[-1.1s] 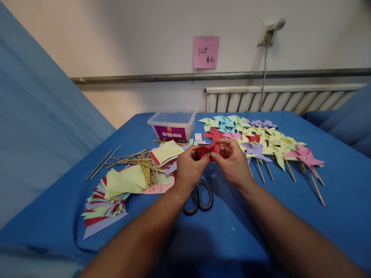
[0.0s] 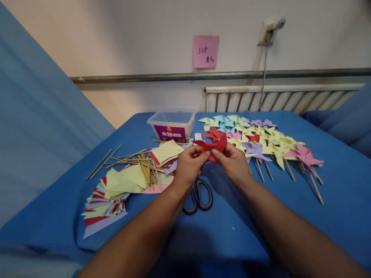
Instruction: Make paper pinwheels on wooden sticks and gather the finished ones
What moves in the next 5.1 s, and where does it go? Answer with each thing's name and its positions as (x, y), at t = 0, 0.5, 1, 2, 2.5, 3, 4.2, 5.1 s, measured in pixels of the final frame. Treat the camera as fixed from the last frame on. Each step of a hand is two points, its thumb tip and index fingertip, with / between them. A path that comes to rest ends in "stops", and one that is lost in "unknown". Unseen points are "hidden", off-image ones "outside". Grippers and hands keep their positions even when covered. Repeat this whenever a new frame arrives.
red paper pinwheel: (212, 148) (211, 147) (214, 144) (196, 143) (204, 151) (209, 150) (186, 138) (191, 141)
wooden stick: hidden hidden hidden hidden hidden hidden (195, 160) (212, 149)
left hand: (212, 152)/(206, 155) (211, 152)/(203, 155) (209, 153)/(205, 147) (200, 147)/(196, 147) (209, 152)/(204, 151) (214, 155)/(211, 148) (188, 141)/(182, 140) (194, 142)/(189, 140)
right hand: (211, 151)/(211, 146) (210, 152)/(211, 151) (216, 147)/(216, 148) (199, 164)/(197, 150) (210, 150)/(212, 152) (213, 149)/(214, 149) (202, 167)/(199, 164) (209, 149)/(210, 151)

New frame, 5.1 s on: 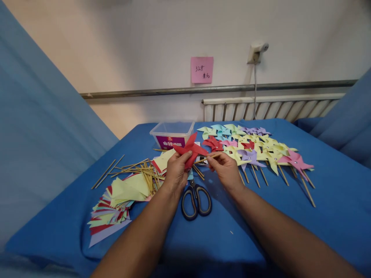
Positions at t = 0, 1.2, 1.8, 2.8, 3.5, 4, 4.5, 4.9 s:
red paper pinwheel: (191, 150) (197, 152) stops
wooden stick: (210, 157) (206, 177) (204, 174) (206, 174) (207, 172) (206, 172) (204, 173) (203, 173)
left hand: (194, 151)/(190, 149) (202, 156)/(198, 154) (205, 157)/(200, 157) (204, 158)/(201, 155) (205, 158)/(201, 155) (204, 156)/(202, 156) (203, 156)/(201, 155) (203, 157)/(197, 156)
right hand: (207, 157)/(209, 158) (203, 162)/(203, 166) (203, 162)/(204, 165) (202, 162)/(207, 166) (203, 161)/(207, 165) (204, 161)/(205, 165) stops

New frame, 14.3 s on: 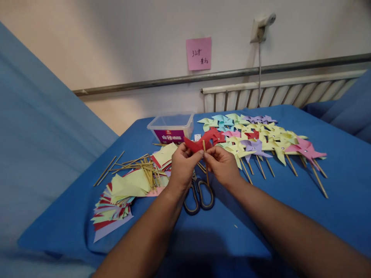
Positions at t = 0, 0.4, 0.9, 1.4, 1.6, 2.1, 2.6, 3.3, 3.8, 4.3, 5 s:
red paper pinwheel: (199, 144) (198, 145) (198, 143) (198, 143) (198, 143) (198, 144) (208, 150) (208, 150) (209, 151) stops
wooden stick: (206, 164) (205, 165) (209, 162) (208, 161) (208, 161) (203, 164) (208, 172) (208, 172) (209, 173) (210, 175) (209, 177)
left hand: (205, 151)/(197, 144) (206, 151)/(198, 146) (204, 149)/(196, 143) (202, 148)/(195, 143) (203, 149)/(195, 143) (205, 150)/(197, 144) (213, 156)/(206, 148) (214, 156)/(205, 149) (214, 157)/(206, 151) (214, 156)/(207, 151) (213, 155)/(209, 149)
right hand: (202, 153)/(206, 159) (200, 157)/(206, 158) (203, 154)/(206, 157) (203, 154)/(209, 159) (203, 153)/(209, 159) (203, 154)/(207, 162) (208, 148)/(208, 147) stops

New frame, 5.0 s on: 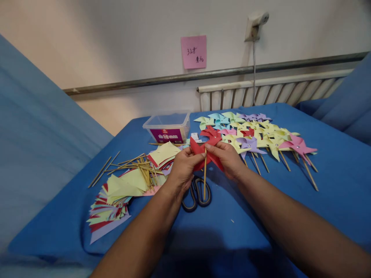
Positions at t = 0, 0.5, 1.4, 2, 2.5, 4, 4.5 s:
red paper pinwheel: (205, 151) (201, 148) (188, 141) (199, 133) (189, 142) (204, 154) (199, 151)
wooden stick: (205, 175) (202, 167) (197, 152) (203, 159) (197, 166) (198, 180) (200, 178)
left hand: (209, 153)/(205, 148) (204, 149)/(199, 145) (191, 143)/(184, 140) (185, 140)/(183, 136) (189, 141)/(187, 144) (206, 152)/(204, 152) (201, 150)/(197, 150)
right hand: (206, 145)/(204, 147) (210, 140)/(206, 146) (194, 156)/(200, 160) (200, 149)/(198, 155) (193, 158)/(192, 162) (212, 141)/(208, 137) (196, 161)/(203, 132)

